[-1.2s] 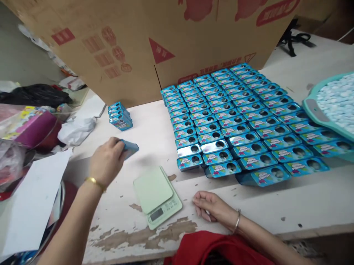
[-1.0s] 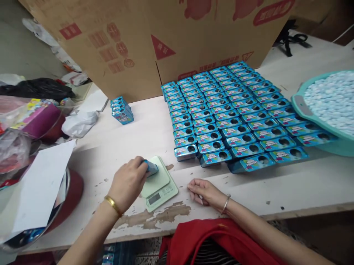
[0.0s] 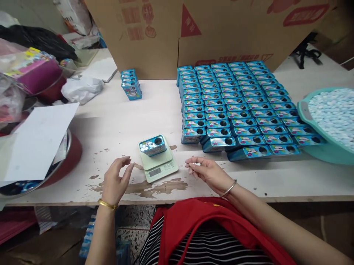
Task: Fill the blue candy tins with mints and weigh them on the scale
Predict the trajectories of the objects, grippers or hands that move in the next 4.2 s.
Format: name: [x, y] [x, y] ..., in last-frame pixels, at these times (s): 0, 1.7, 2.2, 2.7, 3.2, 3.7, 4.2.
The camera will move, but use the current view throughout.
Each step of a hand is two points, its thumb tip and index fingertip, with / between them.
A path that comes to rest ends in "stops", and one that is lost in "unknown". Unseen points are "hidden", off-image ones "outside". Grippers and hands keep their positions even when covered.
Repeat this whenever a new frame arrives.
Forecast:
left hand: [134, 165]/[131, 159] [159, 151]/[154, 131] [132, 166]/[127, 157] [135, 172]/[130, 164] stops

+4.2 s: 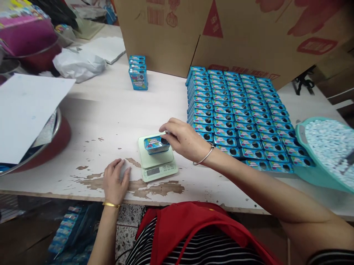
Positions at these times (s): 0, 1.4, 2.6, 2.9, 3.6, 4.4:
blue candy tin: [157, 145] [186, 146] [201, 142] stops
blue candy tin: [139, 80] [139, 80] [151, 117] [159, 142] [154, 141] [154, 141]
left hand: [129, 169]/[126, 160] [190, 151]/[191, 137] [168, 113]/[154, 115] [169, 143]/[163, 143] [128, 167]/[121, 163] [152, 163]/[149, 144]
right hand: [164, 135]/[159, 135] [191, 177]/[187, 180] [196, 170]/[192, 173] [198, 175]/[193, 175] [199, 179]/[195, 178] [160, 135]/[158, 134]

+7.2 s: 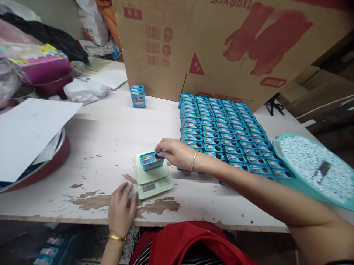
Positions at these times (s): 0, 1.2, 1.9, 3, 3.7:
right hand: [159, 153]/[156, 155] [160, 155]/[156, 155] [179, 170]/[178, 170] [159, 148]/[155, 148] [185, 185]/[181, 189]

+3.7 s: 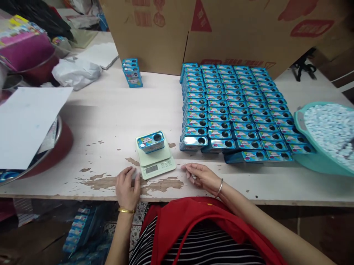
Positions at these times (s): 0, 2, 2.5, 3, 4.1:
blue candy tin: [133, 77] [133, 77] [132, 77] [124, 130] [153, 143]
blue candy tin: [131, 66] hidden [131, 71] [124, 121] [119, 125]
blue candy tin: [130, 61] hidden [131, 63] [124, 113] [116, 114]
left hand: [139, 175]/[136, 169] [155, 78]/[147, 53] [132, 80]/[133, 58] [124, 131]/[125, 106] [159, 147]/[155, 136]
right hand: [185, 166]/[182, 169] [184, 171]/[184, 179] unknown

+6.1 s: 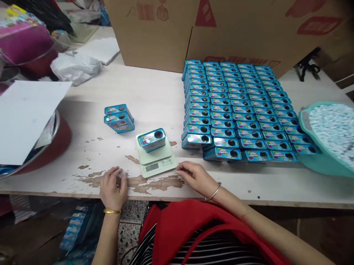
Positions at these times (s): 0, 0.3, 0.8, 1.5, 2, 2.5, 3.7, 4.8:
blue candy tin: [152, 140] [152, 140] [151, 139] [160, 145] [155, 147] [149, 139] stops
handful of white mints: hidden hidden hidden [179, 153] [178, 154] [194, 171] hidden hidden
left hand: [125, 174]/[123, 170] [132, 169]/[127, 159] [154, 149]/[139, 130] [154, 155]/[164, 147] [152, 153]/[152, 142] [134, 147]/[129, 135] [124, 164]/[122, 158] [124, 163]/[122, 158]
right hand: [178, 171]/[178, 174] [179, 176]/[180, 180] [176, 154]/[171, 158] [179, 143]/[173, 141] [178, 147]/[176, 145] [191, 167]/[187, 163] [156, 131]/[149, 127] [180, 168]/[185, 176]

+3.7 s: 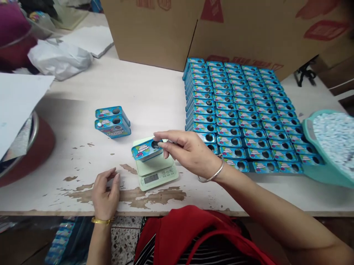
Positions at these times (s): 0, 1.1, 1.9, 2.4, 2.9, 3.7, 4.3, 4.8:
blue candy tin: [147, 150] [147, 150] [208, 159] [205, 159] stops
blue candy tin: [113, 127] [113, 127] [113, 127] [114, 120] [145, 143] [151, 151] stops
handful of white mints: hidden hidden hidden hidden hidden [210, 203] [191, 193] [176, 170]
left hand: [119, 176]/[117, 169] [119, 176]/[117, 169] [210, 168]/[218, 155] [125, 125]/[119, 123] [162, 151]/[153, 141] [122, 180]/[116, 175] [124, 179]/[122, 168] [140, 170]/[139, 156]
right hand: [160, 145]/[151, 140] [184, 183]/[188, 189] [192, 196]/[194, 200] [189, 189]/[194, 191] [191, 186]/[197, 189] [205, 209]/[199, 204] [182, 195]/[181, 196] [166, 171]/[168, 174]

